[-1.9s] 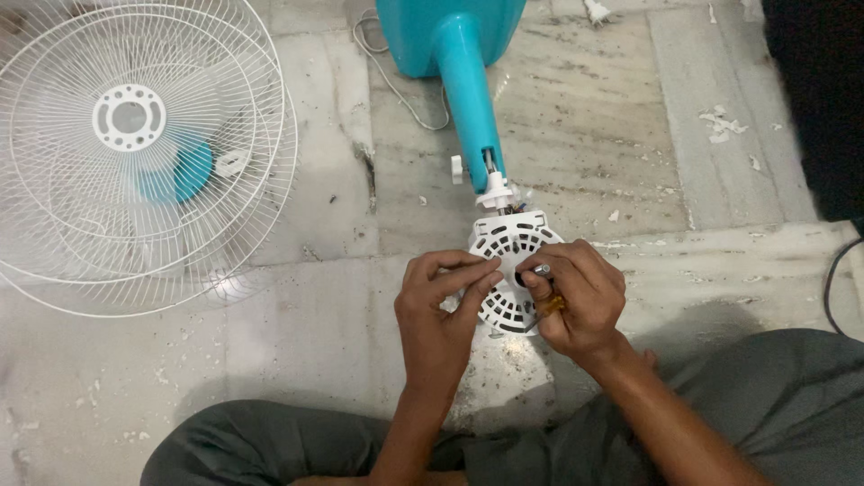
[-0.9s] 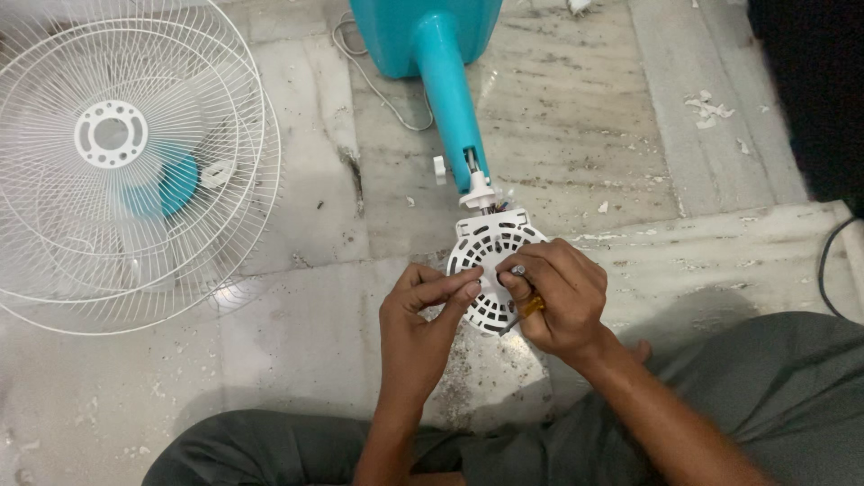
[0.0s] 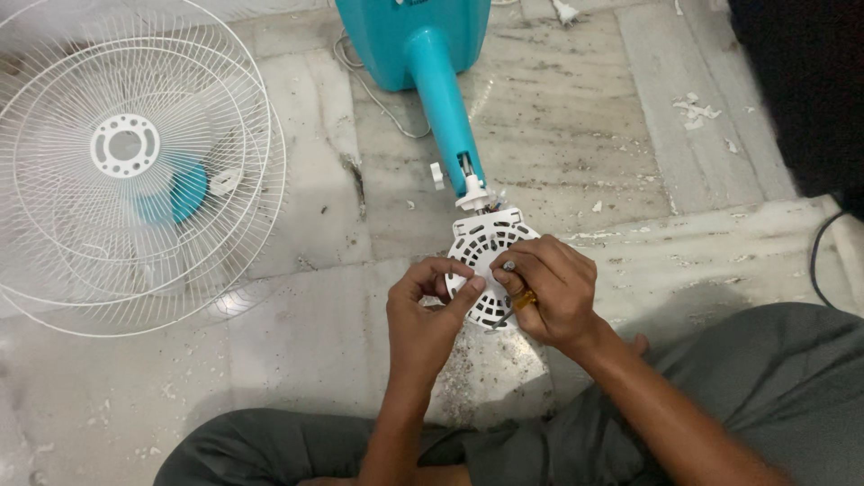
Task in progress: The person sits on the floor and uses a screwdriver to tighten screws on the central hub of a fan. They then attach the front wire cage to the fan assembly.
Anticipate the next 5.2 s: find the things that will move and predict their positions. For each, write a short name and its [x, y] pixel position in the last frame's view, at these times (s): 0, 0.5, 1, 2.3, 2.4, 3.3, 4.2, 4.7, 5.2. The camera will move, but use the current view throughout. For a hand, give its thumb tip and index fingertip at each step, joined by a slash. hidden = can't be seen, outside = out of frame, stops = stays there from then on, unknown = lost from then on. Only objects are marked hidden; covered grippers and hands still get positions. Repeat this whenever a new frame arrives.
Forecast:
yellow-handled screwdriver: [522, 300] [521, 301] [517, 300] [532, 286] [536, 285] [534, 290] [533, 291] [534, 290] [528, 287]
teal fan stand with white motor housing: [445, 115] [450, 124] [457, 129] [448, 121] [448, 121] [450, 117] [449, 119] [453, 117] [462, 123]
left hand: [481, 283]/[471, 276] [483, 292]/[475, 274] [474, 282]/[465, 278] [459, 258]/[454, 270] [467, 263]/[456, 262] [466, 285]/[472, 259] [483, 271]/[479, 259] [481, 291]/[484, 275] [477, 292]/[484, 272]
right hand: [494, 268]/[504, 264] [496, 267]/[503, 265] [499, 269]/[508, 265] [492, 284]/[491, 255] [500, 274]/[495, 257] [512, 260]/[512, 264] [500, 270]/[509, 263] stops

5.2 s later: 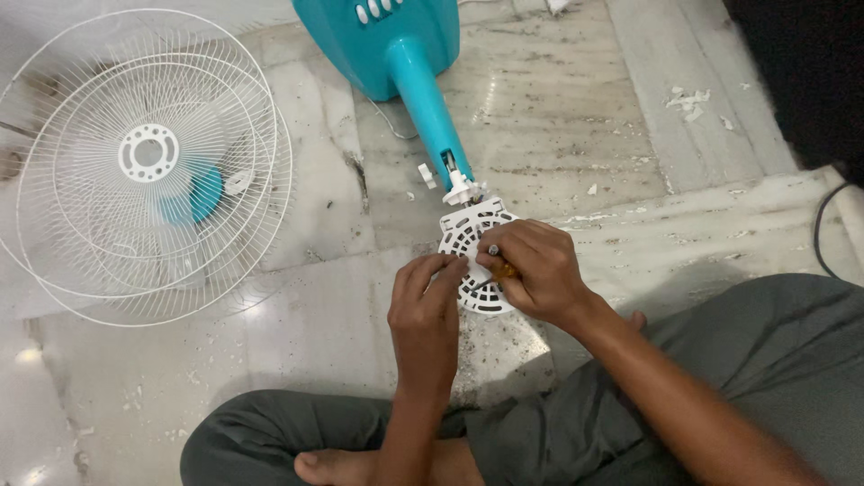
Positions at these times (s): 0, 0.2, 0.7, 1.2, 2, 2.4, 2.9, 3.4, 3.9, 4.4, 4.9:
yellow-handled screwdriver: [502, 271] [501, 272] [500, 273] [499, 274] [499, 272] [498, 272] [513, 279] [532, 257] [463, 281] [457, 282] [451, 282]
teal fan stand with white motor housing: [429, 119] [430, 115] [437, 119] [440, 130] [441, 128] [437, 128] [427, 135] [406, 137] [390, 144] [382, 146] [384, 142]
left hand: [456, 280]/[461, 259] [458, 285]/[463, 263] [468, 288]/[471, 264] [468, 282]/[464, 255] [470, 291]/[473, 270] [466, 286]/[455, 270] [456, 284]/[451, 268] [449, 278]/[425, 237] [449, 285]/[436, 242] stops
right hand: [478, 253]/[488, 251] [475, 255]/[487, 249] [478, 259]/[492, 255] [476, 262]/[494, 258] [477, 261]/[495, 258] [476, 259]/[494, 255] [473, 273]/[479, 242] [531, 275]/[537, 254] [491, 285]/[471, 274] [488, 288]/[469, 275] [492, 297]/[480, 275]

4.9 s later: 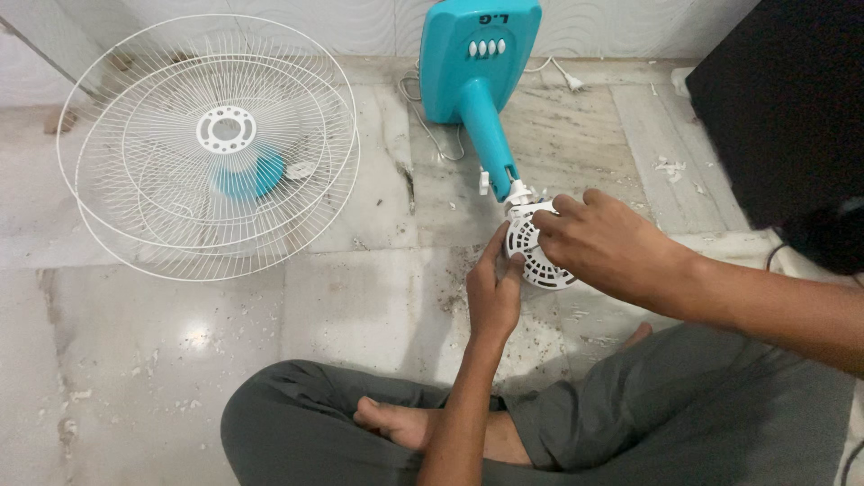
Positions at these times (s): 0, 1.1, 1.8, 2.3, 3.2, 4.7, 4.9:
yellow-handled screwdriver: [539, 244] hidden hidden hidden hidden [601, 238] [619, 212]
teal fan stand with white motor housing: [489, 136] [488, 137] [488, 138] [487, 136] [501, 136] [505, 123] [500, 122]
left hand: [519, 256]/[507, 225] [517, 256]/[506, 224] [517, 256]/[506, 223] [516, 257]/[506, 226] [529, 258]/[512, 225] [552, 214]/[545, 183] [519, 175]/[501, 166]
right hand: [574, 257]/[564, 240] [562, 238]/[562, 220] [560, 229]/[558, 217] [562, 233]/[571, 222] [550, 248]/[574, 237] [591, 246]/[602, 239] [619, 218]/[619, 212]

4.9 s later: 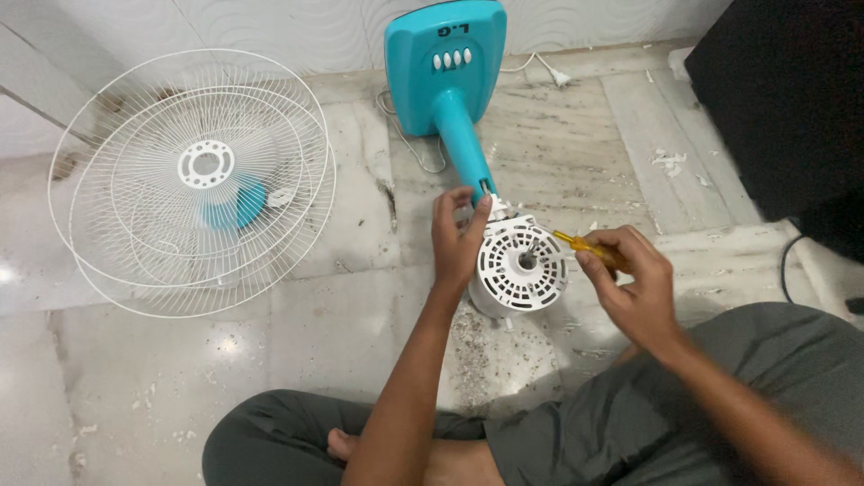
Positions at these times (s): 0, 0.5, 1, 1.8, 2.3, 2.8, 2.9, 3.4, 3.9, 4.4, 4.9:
yellow-handled screwdriver: [583, 246] [565, 278] [612, 266] [652, 235] [635, 242] [638, 240] [637, 240] [673, 226] [661, 275] [616, 271] [611, 276]
teal fan stand with white motor housing: [464, 149] [465, 151] [456, 170] [475, 172] [478, 164] [478, 165] [477, 165] [483, 159] [463, 171] [455, 173] [453, 173]
left hand: [487, 202]/[471, 192] [475, 202]/[486, 207] [485, 217]/[496, 216] [592, 264]/[590, 234] [605, 266]/[608, 255] [611, 259]/[605, 247] [611, 258]/[606, 247] [615, 251]/[611, 241] [607, 249]/[605, 242] stops
right hand: [582, 254]/[585, 245] [504, 319]/[566, 248] [563, 332]/[593, 251] [635, 243]/[630, 229] [611, 246]/[629, 255] [606, 244]/[625, 251] [605, 245]/[624, 250] [662, 233]/[651, 242] [682, 298]/[682, 277] [648, 284]/[626, 257] [640, 286]/[607, 252]

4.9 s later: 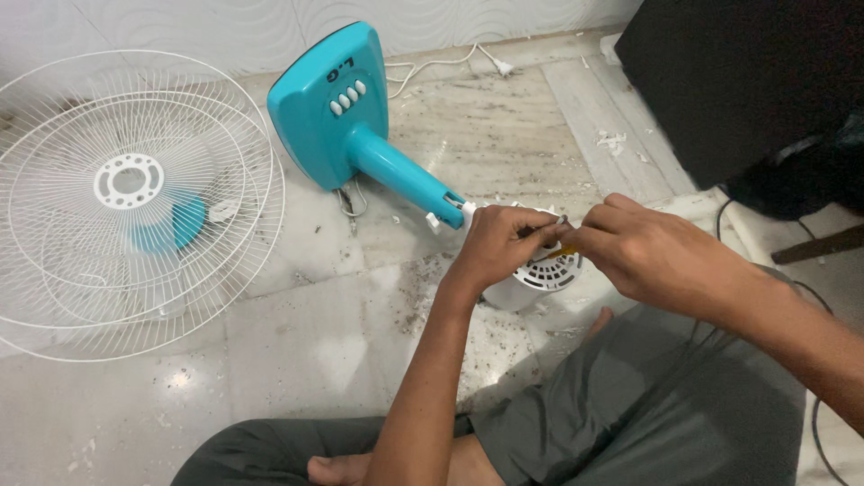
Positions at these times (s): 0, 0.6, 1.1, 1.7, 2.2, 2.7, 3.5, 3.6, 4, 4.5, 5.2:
yellow-handled screwdriver: [563, 251] [562, 248] [557, 248] [551, 255] [549, 256] [546, 256] [546, 254] [546, 254] hidden hidden hidden
left hand: [559, 231]/[557, 224] [558, 230]/[561, 218] [549, 240]/[552, 228] [553, 238]/[559, 220] [542, 242]/[546, 232] [552, 237]/[558, 219] [556, 231]/[558, 217] [554, 233]/[557, 218] [547, 241]/[546, 230] [556, 236]/[560, 219] [556, 238]/[552, 227]
right hand: [590, 257]/[556, 229] [612, 250]/[554, 223] [592, 249]/[556, 228] [579, 251]/[578, 233] [591, 244]/[551, 238] [570, 254]/[576, 239] [576, 249]/[597, 244] [578, 248]/[597, 243] [571, 241]/[547, 231] [574, 245]/[592, 236] [568, 241]/[569, 230]

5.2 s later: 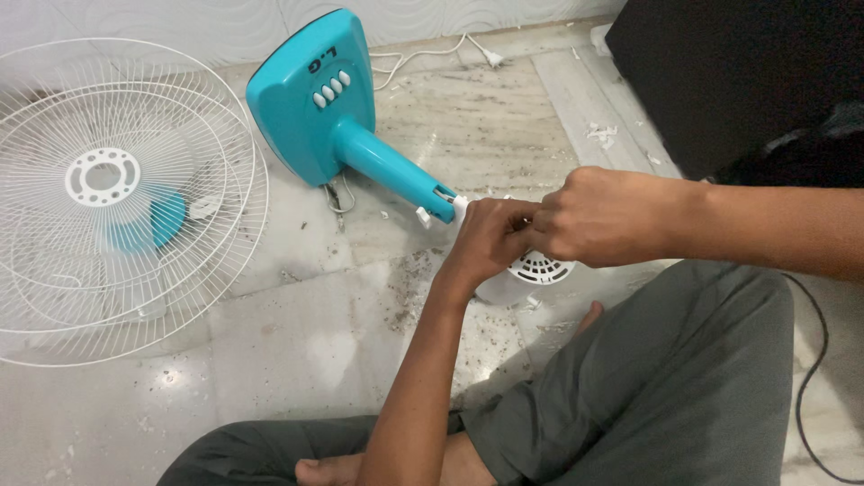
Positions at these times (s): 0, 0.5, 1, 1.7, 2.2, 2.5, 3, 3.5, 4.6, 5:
left hand: [540, 233]/[536, 222] [530, 234]/[542, 212] [521, 244]/[536, 230] [529, 234]/[539, 213] [535, 230]/[546, 215] [541, 225]/[544, 212] [534, 230]/[535, 222] [538, 229]/[544, 214] [528, 229]/[534, 223] [530, 230]/[541, 211]
right hand: [553, 236]/[554, 225] [561, 247]/[568, 229] [559, 256]/[544, 245] [556, 247]/[573, 234] [552, 241]/[546, 229] [543, 257]/[545, 228] [569, 241]/[560, 219] [555, 241]/[549, 226] [573, 248]/[536, 216] [551, 237]/[525, 232]

